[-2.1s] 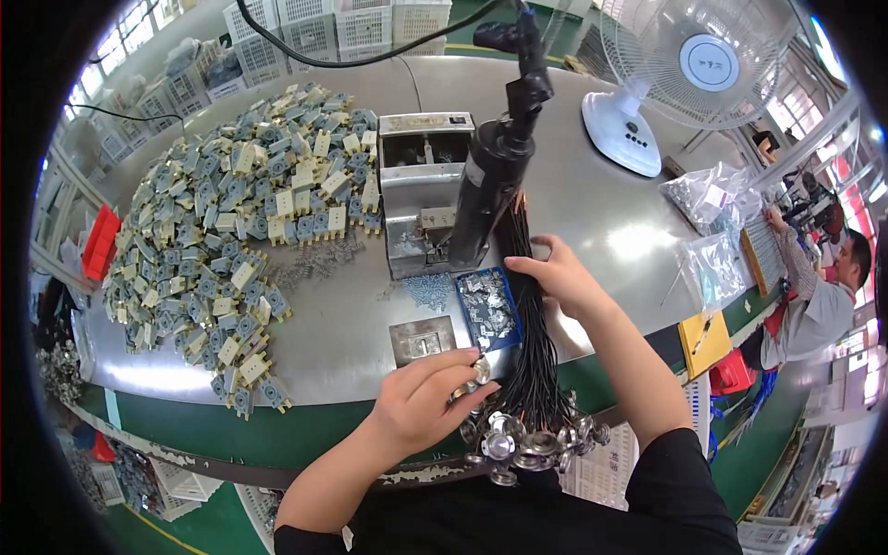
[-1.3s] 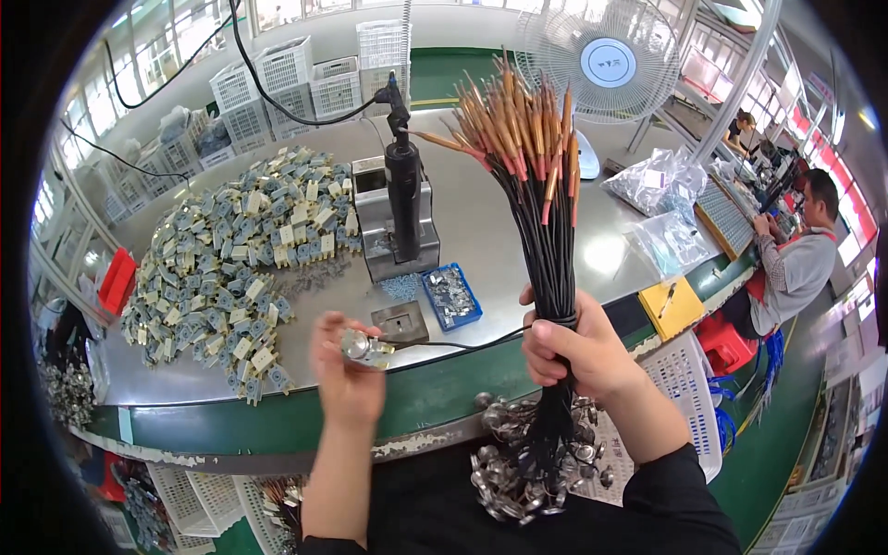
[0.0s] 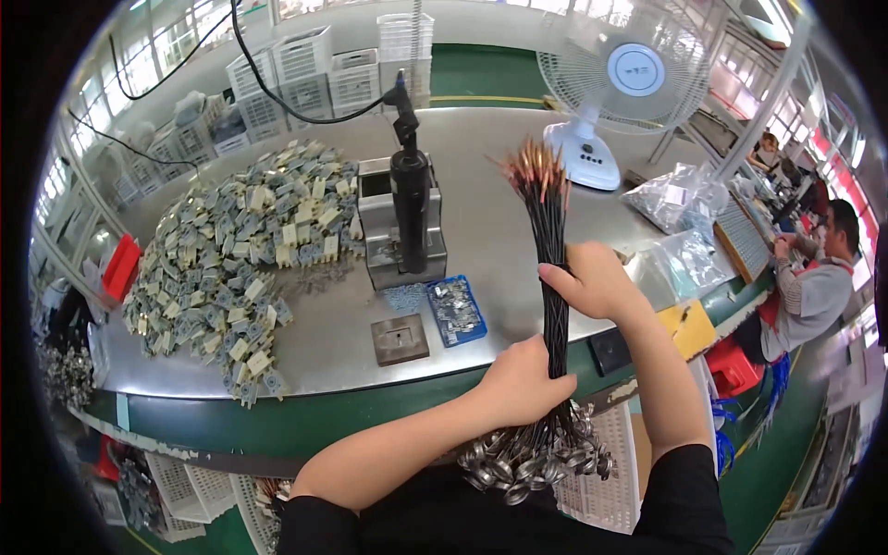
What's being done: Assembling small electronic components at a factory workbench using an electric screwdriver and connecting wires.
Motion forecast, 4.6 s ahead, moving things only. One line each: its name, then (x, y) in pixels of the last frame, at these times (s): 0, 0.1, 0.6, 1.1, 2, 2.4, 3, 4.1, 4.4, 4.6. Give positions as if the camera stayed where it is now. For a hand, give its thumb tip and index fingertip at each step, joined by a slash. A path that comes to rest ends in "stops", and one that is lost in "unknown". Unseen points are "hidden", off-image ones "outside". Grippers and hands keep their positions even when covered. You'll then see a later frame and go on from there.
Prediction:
bundle of black sensor wires with metal capsules: (555, 327) (536, 325) (509, 317) (457, 279) stops
round metal capsule on a black wire: hidden hidden hidden (530, 410) (532, 404) (521, 411) (509, 407) (360, 388) (362, 381) (370, 329)
left hand: (567, 379)/(548, 363) (558, 367)/(540, 365) (500, 370)/(493, 360) (507, 451)/(503, 387) (495, 430)/(514, 397) (493, 435)/(494, 419) (499, 435)/(497, 400) (376, 410)/(359, 386) (380, 399)/(368, 375) (382, 355)/(380, 323)
right hand: (541, 269)/(565, 276) (521, 270)/(547, 275) (510, 270)/(519, 271) (515, 324)/(527, 345) (524, 367)/(535, 362) (525, 359)/(526, 358) (513, 335)/(511, 336) (405, 382)/(397, 373) (408, 372)/(397, 365) (413, 342)/(397, 325)

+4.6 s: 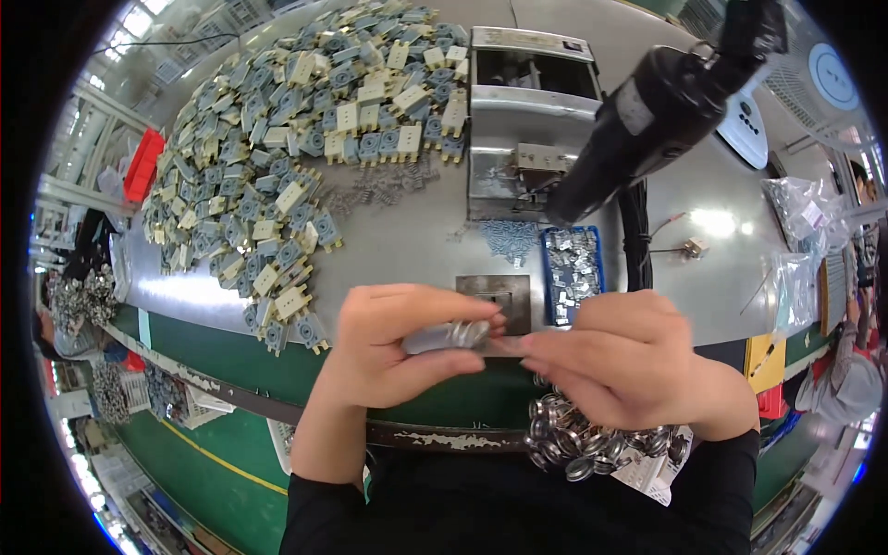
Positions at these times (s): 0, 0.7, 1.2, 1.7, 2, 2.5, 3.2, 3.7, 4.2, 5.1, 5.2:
round metal capsule on a black wire: (469, 333) (468, 404) (470, 403) (476, 382) (448, 342) (475, 403) (476, 365) (483, 343) (478, 388) stops
grey and cream switch housing: (311, 332) (311, 332) (311, 332) (311, 332) (311, 332) (311, 332) (311, 332) (311, 332) (309, 335) (428, 327) (436, 322)
left hand: (479, 370)/(487, 322) (471, 441)/(502, 383) (497, 430)/(481, 376) (496, 354)/(507, 342) (475, 315)/(472, 307) (477, 366)/(520, 374) (494, 359)/(508, 331) (499, 343)/(501, 311) (344, 345)/(312, 320) (429, 345)/(406, 316) (437, 341)/(416, 310)
right hand: (537, 373)/(524, 355) (522, 399)/(518, 387) (514, 382)/(519, 378) (544, 356)/(523, 339) (545, 353)/(507, 311) (557, 381)/(521, 359) (551, 352)/(503, 323) (551, 332)/(504, 304) (588, 304)/(584, 282) (602, 283)/(597, 272) (602, 284)/(597, 273)

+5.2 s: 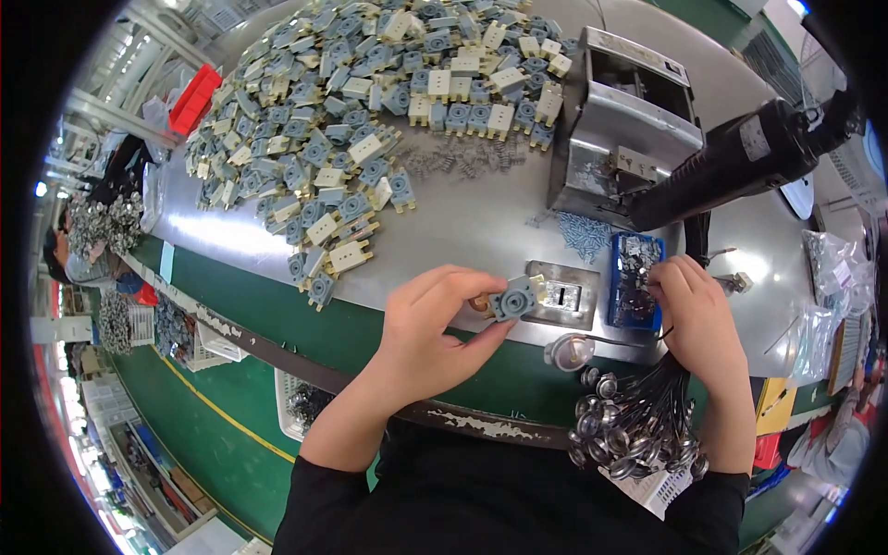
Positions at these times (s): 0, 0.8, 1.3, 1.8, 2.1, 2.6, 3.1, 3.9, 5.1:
round metal capsule on a black wire: (570, 352) (570, 352) (570, 352) (593, 404) (607, 397) (674, 252) (582, 271) (571, 294) (563, 291)
grey and cream switch housing: (515, 300) (554, 291) (564, 294) (562, 295) (562, 295) (562, 295) (562, 295) (546, 295) (547, 296)
left hand: (505, 320)/(499, 285) (533, 315)/(555, 281) (548, 299)/(561, 272) (521, 237)/(521, 206) (519, 237)/(533, 217) (560, 314)/(564, 292) (569, 312)/(578, 260) (564, 318)/(567, 285) (563, 315)/(571, 286)
right hand: (661, 295)/(659, 283) (661, 350)/(642, 315) (642, 353)/(629, 329) (615, 407)/(612, 389) (626, 403)/(619, 389) (697, 286)/(670, 278) (609, 303)/(598, 297) (599, 300)/(592, 292) (607, 284)/(596, 270)

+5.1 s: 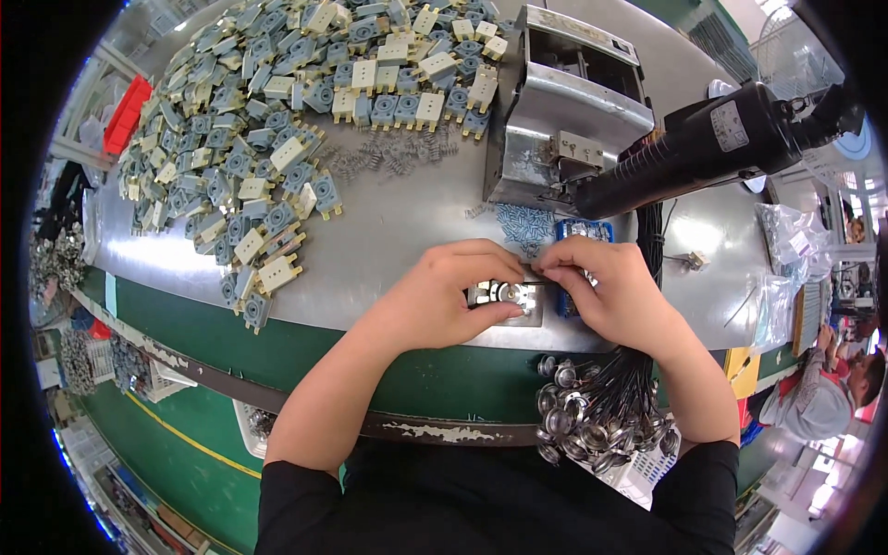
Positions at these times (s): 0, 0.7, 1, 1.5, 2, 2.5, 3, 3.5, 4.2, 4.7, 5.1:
black electric screwdriver: (694, 147) (694, 147) (694, 147) (694, 147) (737, 111) (716, 93) (715, 106) (701, 233) (674, 301) (662, 301) (728, 134)
right hand: (557, 277)/(544, 263) (542, 284)/(542, 274) (537, 290)/(539, 277) (791, 243)/(773, 157) (829, 156)/(688, 30) (807, 128)/(678, 28) (811, 161)/(671, 51) (821, 316)/(653, 105) (739, 435)/(654, 233) (750, 438)/(666, 209) (841, 235)/(731, 45)

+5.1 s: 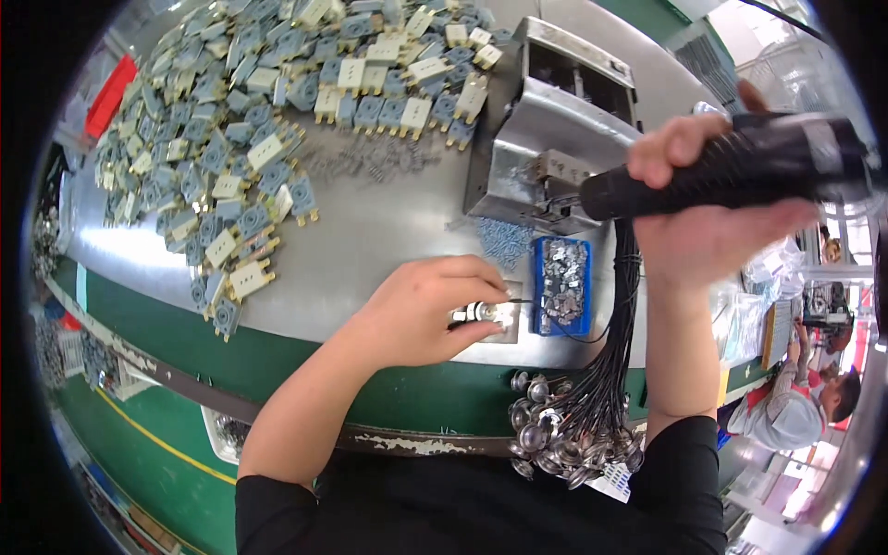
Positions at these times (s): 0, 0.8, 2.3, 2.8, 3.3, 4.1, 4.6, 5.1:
round metal capsule on a black wire: (486, 312) (484, 312) (498, 303) (502, 305) (485, 323) (455, 303) (755, 212) (688, 242)
grey and cream switch housing: (470, 314) (469, 313) (482, 308) (480, 308) (470, 331) (426, 320) (754, 217) (694, 242)
black electric screwdriver: (721, 166) (702, 144) (702, 286) (723, 222) (601, 151) stops
left hand: (488, 329)/(499, 301) (487, 332)/(499, 299) (497, 330)/(492, 303) (491, 330)/(504, 298) (488, 345)/(494, 322) (482, 333)/(460, 292) (502, 395)/(492, 348) (499, 378)/(496, 359)
right hand: (825, 272)/(736, 81) (805, 188)/(686, 62) (727, 398)/(567, 168) (819, 345)/(695, 76) (570, 279)/(591, 214) (503, 340)/(507, 298) (765, 215)/(742, 221) (627, 326)/(633, 330)

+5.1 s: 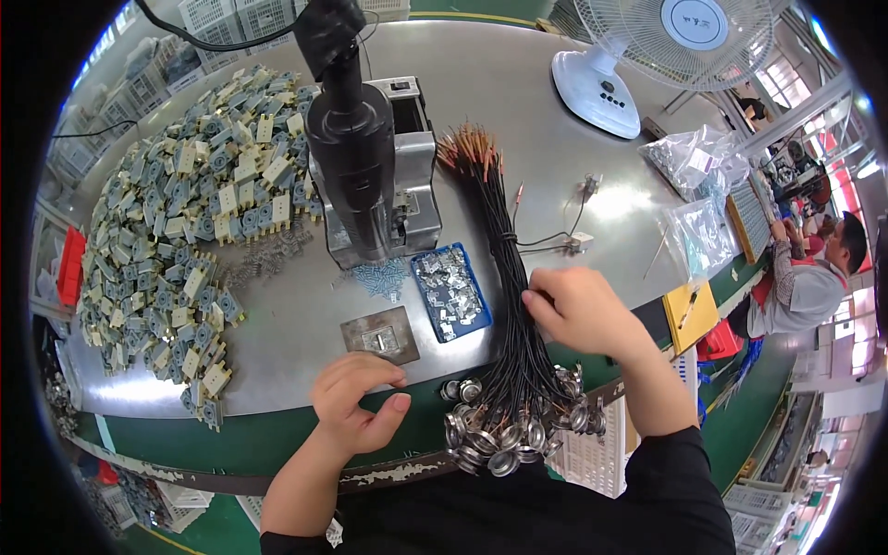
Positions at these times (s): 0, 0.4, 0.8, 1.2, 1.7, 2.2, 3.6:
round metal capsule on a black wire: hidden (643, 381) (537, 352) (354, 375) (361, 388) (376, 361) (371, 332)
left hand: (405, 393)/(397, 378) (408, 390)/(402, 379) (412, 411)/(387, 354) (366, 374)/(363, 367) (380, 416)/(363, 397) (376, 365)/(391, 338) (392, 338)/(395, 320)
right hand: (532, 301)/(544, 301) (565, 279)/(564, 290) (515, 327)/(490, 307) (390, 361)/(398, 347) (413, 371)/(400, 365) (408, 349)/(399, 338) (420, 350)/(380, 319)

